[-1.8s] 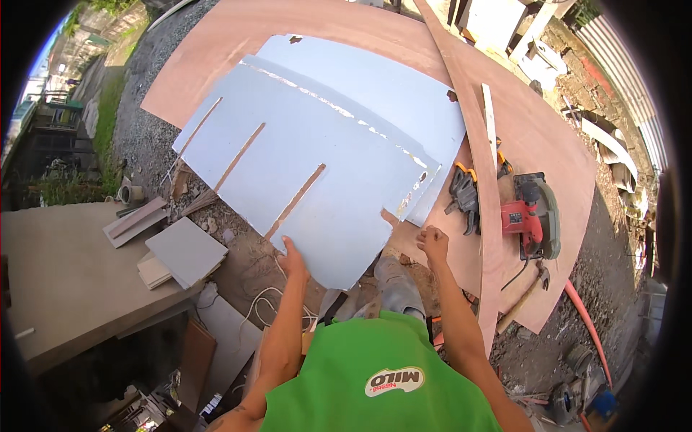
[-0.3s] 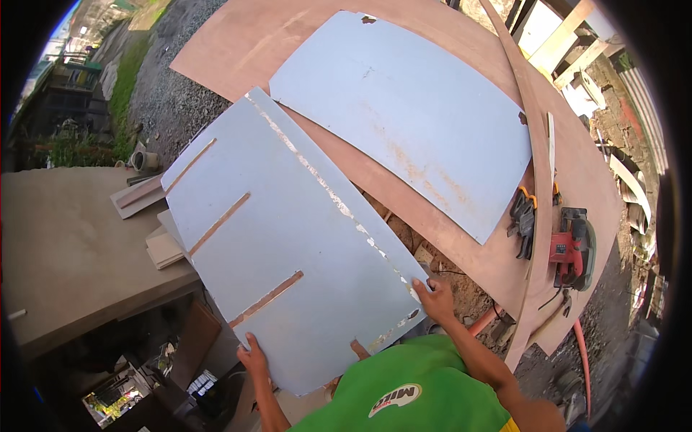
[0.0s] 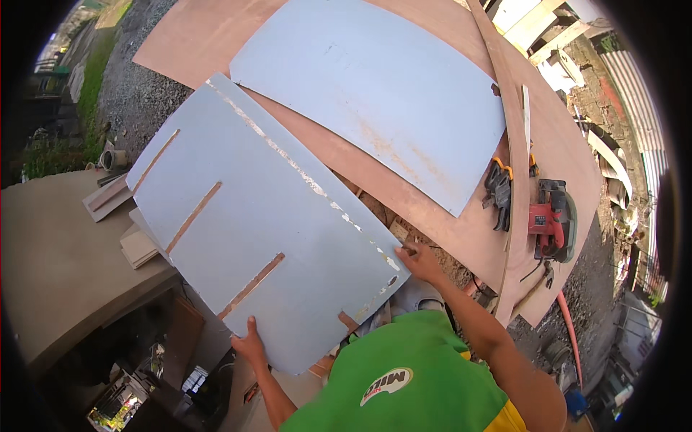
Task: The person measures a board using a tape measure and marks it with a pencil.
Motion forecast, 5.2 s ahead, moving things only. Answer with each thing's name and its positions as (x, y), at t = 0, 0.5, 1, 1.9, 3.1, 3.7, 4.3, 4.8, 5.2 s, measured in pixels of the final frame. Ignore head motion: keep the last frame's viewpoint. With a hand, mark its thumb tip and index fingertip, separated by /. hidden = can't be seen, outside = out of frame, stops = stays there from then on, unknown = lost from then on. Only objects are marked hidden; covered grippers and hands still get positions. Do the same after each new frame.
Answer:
light blue board with brown stripes: (263, 221) (260, 221) (261, 219) (307, 173) (321, 173) (334, 164) (335, 164) (334, 178) (336, 177)
plain light blue board with rust stains: (378, 92) (374, 86) (368, 89) (381, 80) (374, 60) (386, 75) stops
left hand: (248, 318)/(245, 324) (255, 316)/(244, 322) (256, 316)/(251, 322) (336, 244)/(328, 251) (358, 242)/(351, 250) (315, 230)/(319, 232) (265, 195)/(270, 193) (263, 212)/(268, 208) (264, 219)/(266, 213)
right hand: (405, 240)/(413, 249) (454, 191)/(458, 210) (465, 186)/(453, 199) (472, 187)/(460, 198) (473, 145)/(470, 162) (466, 229)/(467, 239) (421, 246)/(424, 248) (422, 261)/(421, 264) (421, 264)/(420, 269)

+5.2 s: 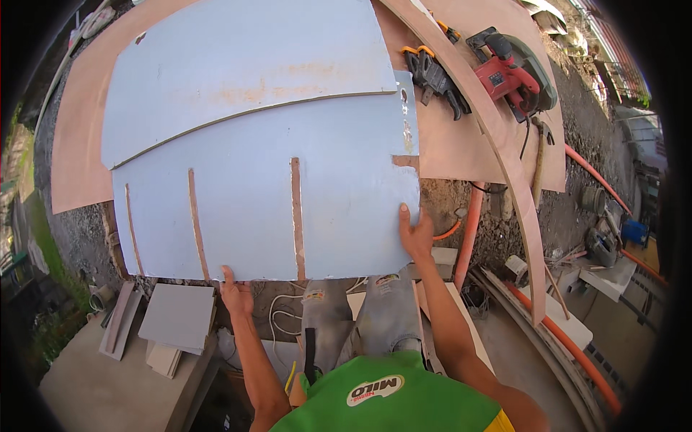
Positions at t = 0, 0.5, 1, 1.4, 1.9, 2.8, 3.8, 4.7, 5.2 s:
light blue board with brown stripes: (257, 181) (260, 190) (260, 190) (260, 194) (261, 193) (268, 197) (256, 198) (278, 204) (303, 204)
plain light blue board with rust stains: (249, 54) (249, 54) (249, 54) (249, 54) (242, 54) (256, 66) (255, 78) stops
left hand: (224, 267)/(227, 259) (229, 272)/(232, 264) (229, 269)/(234, 264) (240, 274)/(244, 269) (301, 271)/(310, 261) (305, 264)/(308, 253) (282, 262)/(283, 261) (304, 272)/(301, 269) (333, 240)/(299, 242)
right hand: (404, 208)/(408, 212) (407, 212)/(412, 215) (403, 213)/(408, 215) (403, 179)/(423, 169) (380, 52)/(399, 60) (404, 90)/(415, 95) (497, 172)/(516, 147) (495, 172)/(520, 146) (439, 209)/(449, 164)

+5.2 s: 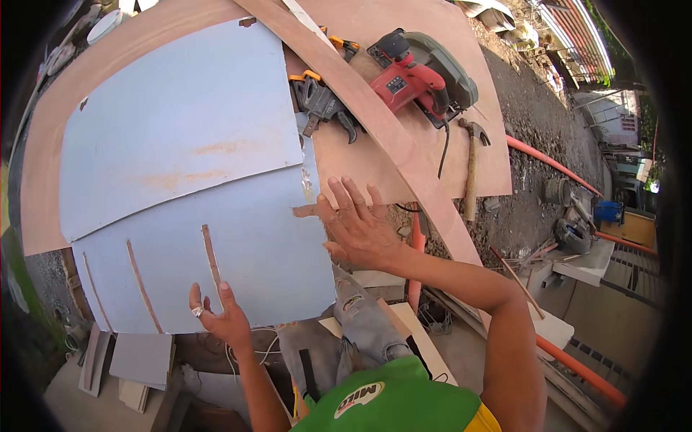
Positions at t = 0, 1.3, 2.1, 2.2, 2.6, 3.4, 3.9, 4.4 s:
long thin plywood strip: (362, 103) (362, 103) (362, 103) (362, 103) (362, 103) (362, 103) (362, 103) (344, 82)
left hand: (224, 286)/(197, 288) (357, 283)/(357, 273) (336, 269)/(345, 279) (335, 269)/(344, 281) (339, 281)/(351, 283) (352, 295)/(357, 296) (346, 275)/(348, 281) (273, 240)/(276, 250)
right hand: (329, 244)/(327, 196) (352, 306)/(352, 304) (341, 310)/(330, 308) (341, 310)/(330, 308) (345, 328)/(348, 324) (353, 336)/(359, 327) (349, 325)/(350, 319) (402, 190)/(431, 159)

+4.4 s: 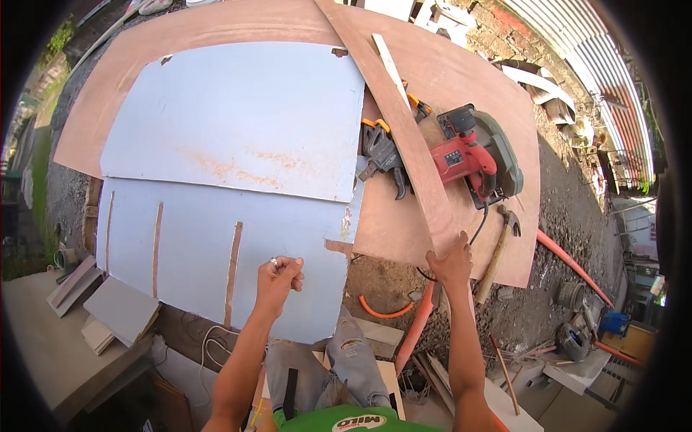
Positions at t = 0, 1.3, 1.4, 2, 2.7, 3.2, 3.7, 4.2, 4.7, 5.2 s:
long thin plywood strip: (409, 140) (299, 106) (292, 113) (223, 202) (235, 202) (228, 199) (256, 228) (249, 232) (249, 232) (266, 233)
left hand: (299, 261)/(298, 270) (391, 243)/(390, 239) (382, 247)/(381, 242) (278, 240)/(282, 239) (282, 242)/(289, 243) (185, 221)/(171, 228) (145, 193)/(124, 205) (134, 181)/(123, 184) (137, 165)/(126, 166) (144, 225)/(156, 185)
right hand: (428, 256)/(463, 235) (470, 349)/(484, 340) (471, 346)/(485, 337) (448, 294)/(455, 257) (445, 293)/(450, 258) (446, 287)/(453, 252) (341, 271)/(363, 216) (331, 209)/(359, 187) (331, 203)/(356, 183) (368, 282)/(379, 231)

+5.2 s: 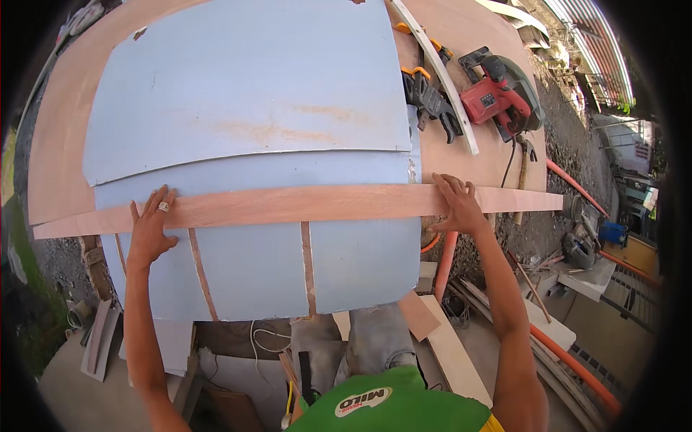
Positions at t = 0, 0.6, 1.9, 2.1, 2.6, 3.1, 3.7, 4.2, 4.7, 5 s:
light blue board with brown stripes: (259, 235) (259, 235) (259, 235) (259, 235) (259, 235) (259, 235) (259, 235) (259, 235) (259, 235) (264, 222)
long thin plywood strip: (303, 203) (321, 175) (313, 196) (310, 195) (331, 195) (331, 200) (397, 218) (373, 214) (341, 207) (327, 191)
claw hammer with wooden handle: (523, 173) (523, 173) (523, 173) (523, 173) (523, 173) (523, 173) (518, 173) (531, 146) (535, 153) (535, 153)
left hand: (171, 245)/(170, 193) (158, 211)/(164, 178) (172, 224)/(173, 188) (171, 224)/(173, 188) (170, 221)/(171, 189) (161, 223)/(164, 193) (348, 240)/(365, 187) (388, 223)/(400, 187) (362, 288)/(333, 310) (365, 280)/(353, 285)
right hand: (434, 225)/(436, 175) (434, 195)/(428, 160) (436, 218)/(432, 182) (434, 218)/(428, 182) (426, 220)/(423, 182) (442, 213)/(454, 171) (513, 163)/(520, 170) (534, 125)/(540, 135) (490, 201)/(494, 176) (455, 213)/(444, 175)

